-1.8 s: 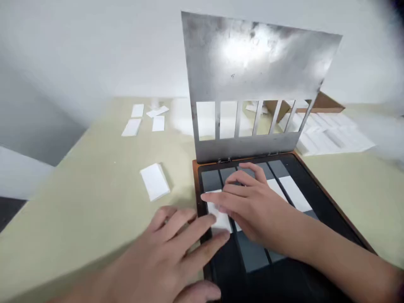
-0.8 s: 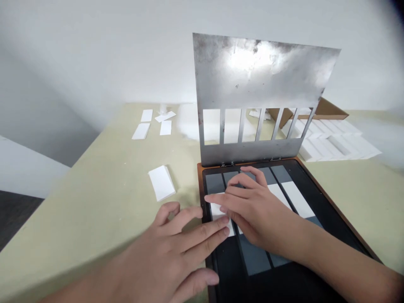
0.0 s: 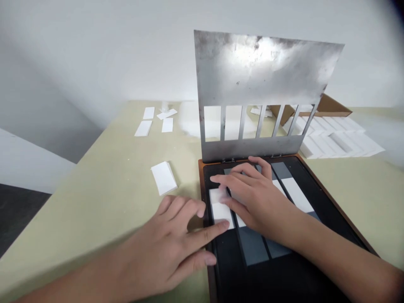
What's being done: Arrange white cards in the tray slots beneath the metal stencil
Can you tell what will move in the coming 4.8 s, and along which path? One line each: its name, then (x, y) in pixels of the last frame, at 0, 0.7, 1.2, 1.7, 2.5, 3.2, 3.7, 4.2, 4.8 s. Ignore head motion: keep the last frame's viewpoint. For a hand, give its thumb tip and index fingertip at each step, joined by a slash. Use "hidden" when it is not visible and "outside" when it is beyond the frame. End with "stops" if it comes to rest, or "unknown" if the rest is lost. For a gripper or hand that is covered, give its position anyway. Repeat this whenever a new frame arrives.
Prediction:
left hand: (209, 247)/(229, 223) (208, 243)/(228, 223) (208, 252)/(229, 223) (239, 244)/(231, 232) (243, 295)/(245, 226) (242, 291)/(256, 242) (247, 288)/(253, 231) (250, 270)/(245, 220) (236, 244)/(236, 209)
right hand: (227, 192)/(216, 183) (233, 201)/(223, 206) (224, 216)/(225, 221) (252, 202)/(248, 196) (260, 280)/(234, 185) (244, 210)/(232, 185) (254, 205)/(235, 189) (246, 234)/(234, 189) (240, 205)/(228, 188)

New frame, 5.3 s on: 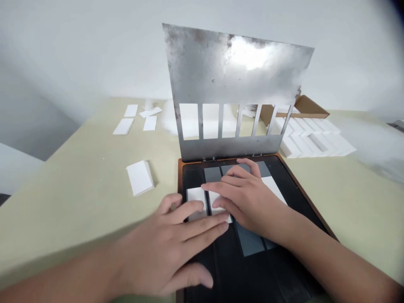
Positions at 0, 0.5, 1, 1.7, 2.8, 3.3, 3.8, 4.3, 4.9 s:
left hand: (213, 273)/(228, 226) (217, 269)/(225, 222) (215, 269)/(225, 222) (207, 261)/(225, 220) (239, 227)/(225, 231) (251, 275)/(252, 244) (251, 282)/(249, 245) (249, 266)/(245, 235) (250, 266)/(256, 238)
right hand: (218, 196)/(205, 190) (214, 195)/(215, 174) (221, 192)/(212, 186) (225, 197)/(221, 203) (243, 208)/(240, 202) (247, 221)/(233, 185) (248, 213)/(237, 190) (256, 255)/(237, 190) (246, 201)/(231, 181)

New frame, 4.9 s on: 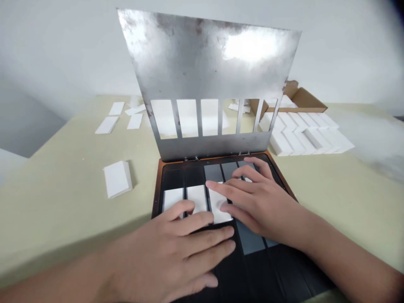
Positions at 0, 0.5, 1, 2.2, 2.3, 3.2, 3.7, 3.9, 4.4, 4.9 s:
left hand: (219, 276)/(231, 246) (222, 262)/(230, 224) (210, 240)/(220, 215) (216, 249)/(224, 216) (216, 248)/(223, 217) (207, 236)/(220, 216) (212, 241)/(221, 219) (217, 244)/(224, 223) (229, 215)/(220, 216) (238, 251)/(251, 237)
right hand: (225, 205)/(210, 184) (233, 203)/(213, 187) (223, 223)/(212, 189) (219, 202)/(215, 173) (218, 201)/(215, 179) (226, 195)/(218, 198) (223, 209)/(225, 214) (257, 187)/(251, 200) (258, 195)/(243, 194) (262, 201)/(241, 188)

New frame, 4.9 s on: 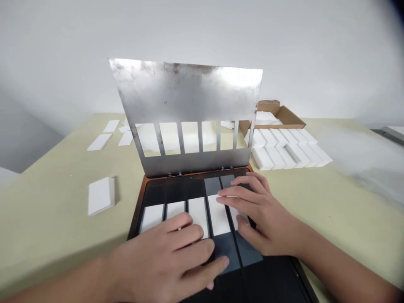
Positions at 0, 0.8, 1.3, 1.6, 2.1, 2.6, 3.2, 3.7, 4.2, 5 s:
left hand: (213, 273)/(226, 257) (210, 265)/(220, 232) (218, 273)/(228, 238) (218, 259)/(226, 231) (212, 246)/(218, 223) (217, 272)/(228, 251) (222, 261)/(225, 228) (218, 272)/(225, 250) (221, 265)/(226, 227) (219, 263)/(225, 228)
right hand: (239, 219)/(220, 205) (223, 226)/(213, 199) (227, 214)/(214, 197) (231, 213)/(213, 199) (217, 237)/(211, 198) (217, 216)/(211, 200) (221, 249)/(211, 201) (220, 216)/(210, 201) (219, 209)/(209, 196) (224, 205)/(220, 211)

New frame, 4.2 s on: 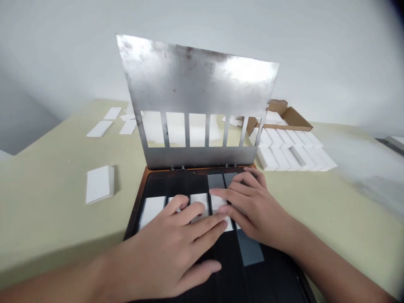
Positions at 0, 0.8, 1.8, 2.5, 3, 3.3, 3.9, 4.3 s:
left hand: (221, 263)/(227, 225) (220, 261)/(227, 226) (213, 253)/(227, 227) (250, 282)/(253, 258) (238, 277)/(254, 265) (250, 288)/(252, 252) (249, 288)/(254, 253) (250, 270)/(252, 231)
right hand: (222, 206)/(212, 192) (227, 202)/(222, 208) (235, 212)/(238, 225) (251, 213)/(243, 192) (251, 217)/(241, 204) (251, 227)/(240, 202) (249, 215)/(235, 191) (250, 211)/(236, 192)

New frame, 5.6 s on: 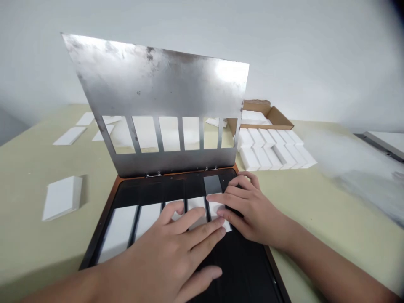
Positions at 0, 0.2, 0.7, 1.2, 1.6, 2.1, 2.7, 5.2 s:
white card with clear film wrap: (118, 233) (118, 233) (118, 233) (118, 233) (118, 233) (118, 233) (118, 233) outside
white card with clear film wrap: (147, 226) (147, 226) (147, 226) (147, 226) (147, 226) (147, 226) (147, 226) outside
white card with clear film wrap: (197, 216) (197, 216) (197, 216) (197, 216) (197, 216) (197, 216) (197, 216) (195, 250)
white card with clear film wrap: (219, 213) (219, 213) (218, 215) (218, 213) (218, 214) (220, 214) (219, 214) (208, 286)
left hand: (224, 267)/(230, 230) (222, 266)/(227, 230) (217, 260)/(219, 227) (220, 265)/(223, 220) (220, 265)/(222, 224) (216, 249)/(217, 221) (214, 250)/(219, 221) outside/(159, 301)
right hand: (223, 208)/(210, 201) (228, 207)/(210, 202) (216, 234)/(207, 201) (218, 209)/(214, 183) (221, 202)/(214, 194) (225, 210)/(217, 208) (226, 212)/(216, 209) outside/(180, 252)

